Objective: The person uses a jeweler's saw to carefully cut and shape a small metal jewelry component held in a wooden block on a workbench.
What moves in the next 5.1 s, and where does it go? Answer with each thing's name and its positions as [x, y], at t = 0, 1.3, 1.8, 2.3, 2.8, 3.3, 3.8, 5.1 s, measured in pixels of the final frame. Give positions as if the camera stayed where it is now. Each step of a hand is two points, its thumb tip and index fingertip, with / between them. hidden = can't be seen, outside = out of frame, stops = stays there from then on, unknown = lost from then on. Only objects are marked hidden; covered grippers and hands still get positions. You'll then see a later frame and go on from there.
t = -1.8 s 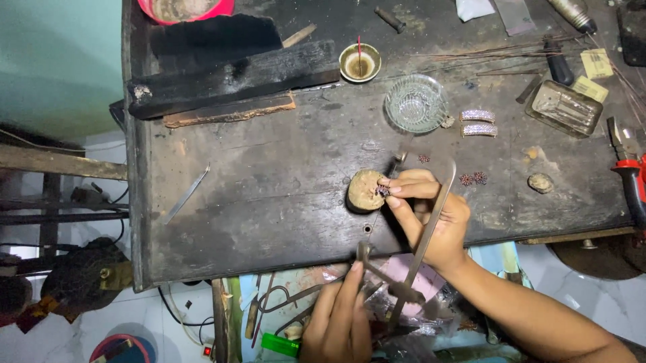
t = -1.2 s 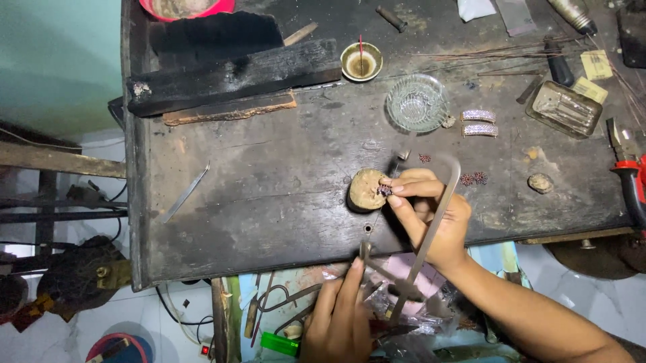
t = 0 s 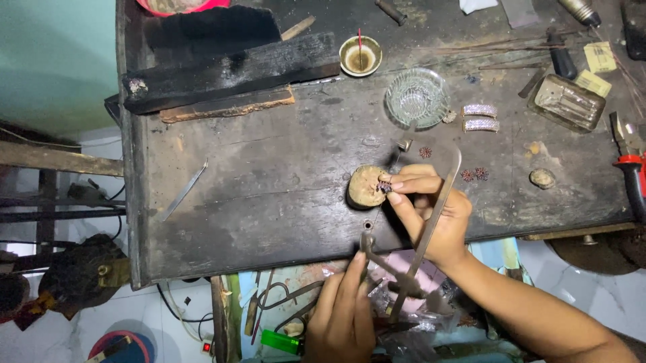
jeweler's saw: [425, 238] [326, 228] [323, 228] [328, 210] [333, 205] [323, 225] [325, 216] [320, 227]
left hand: [361, 284]/[361, 256] [347, 295]/[352, 268] [347, 292]/[362, 272] [351, 286]/[361, 256] [356, 279]/[359, 250] [344, 295]/[350, 266] [349, 287]/[355, 257] [343, 301]/[351, 273]

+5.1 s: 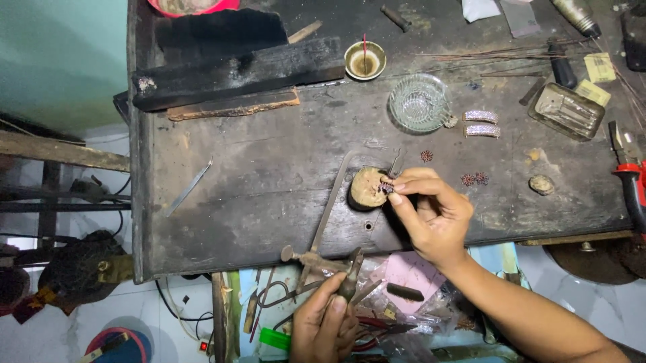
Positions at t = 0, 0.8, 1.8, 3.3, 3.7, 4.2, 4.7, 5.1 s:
jeweler's saw: [322, 226] [291, 216] [296, 214] [425, 243] [417, 230] [414, 231] [416, 229] [422, 227]
small gem-studded jewelry piece: [387, 188] [429, 221] [437, 240] [391, 182] [387, 188] stops
left hand: [343, 300]/[351, 272] [310, 294]/[316, 268] [312, 291]/[320, 264] [357, 298]/[360, 269] [362, 282]/[362, 251] [357, 284]/[361, 252] [358, 281]/[360, 249] [361, 278]/[365, 246]
right hand: [392, 194]/[398, 192] [428, 235]/[456, 220] [425, 253]/[474, 244] [401, 186]/[400, 178] [393, 196]/[396, 187] stops

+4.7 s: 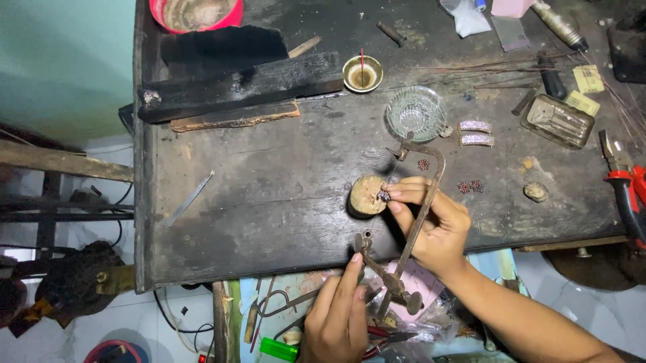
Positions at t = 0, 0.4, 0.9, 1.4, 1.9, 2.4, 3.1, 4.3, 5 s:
jeweler's saw: [413, 236] [418, 234] [425, 229] [427, 223] [419, 238] [423, 239] [428, 241] [423, 256] [428, 241]
left hand: [357, 288]/[358, 256] [360, 285]/[363, 253] [367, 284]/[370, 255] [369, 279]/[372, 248] [363, 292]/[367, 261] [364, 290]/[368, 259] [364, 293]/[367, 263] [356, 306]/[360, 279] [365, 290]/[367, 260]

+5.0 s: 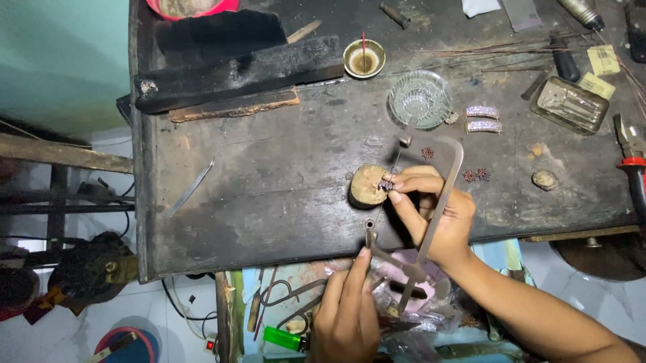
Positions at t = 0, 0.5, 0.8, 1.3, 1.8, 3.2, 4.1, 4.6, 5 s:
jeweler's saw: [430, 232] [425, 245] [431, 230] [427, 237] [422, 248] [393, 236] [331, 218] [324, 227] [323, 226]
left hand: [365, 282]/[367, 251] [359, 290]/[363, 263] [363, 280]/[367, 249] [363, 281]/[366, 270] [355, 300]/[360, 268] [354, 290]/[356, 260] [352, 285]/[358, 256] [346, 295]/[356, 274] [346, 295]/[358, 274]

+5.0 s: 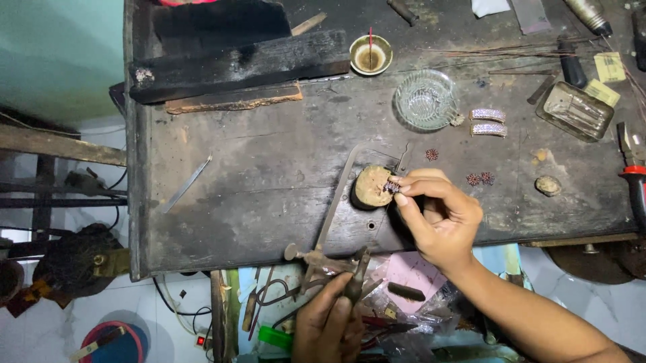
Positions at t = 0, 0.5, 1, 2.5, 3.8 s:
jeweler's saw: [325, 226] [330, 212] [328, 217] [325, 223] [305, 234]
left hand: [348, 297]/[359, 275] [350, 286]/[361, 257] [349, 289]/[363, 264] [347, 297]/[355, 271] [331, 309]/[341, 281]

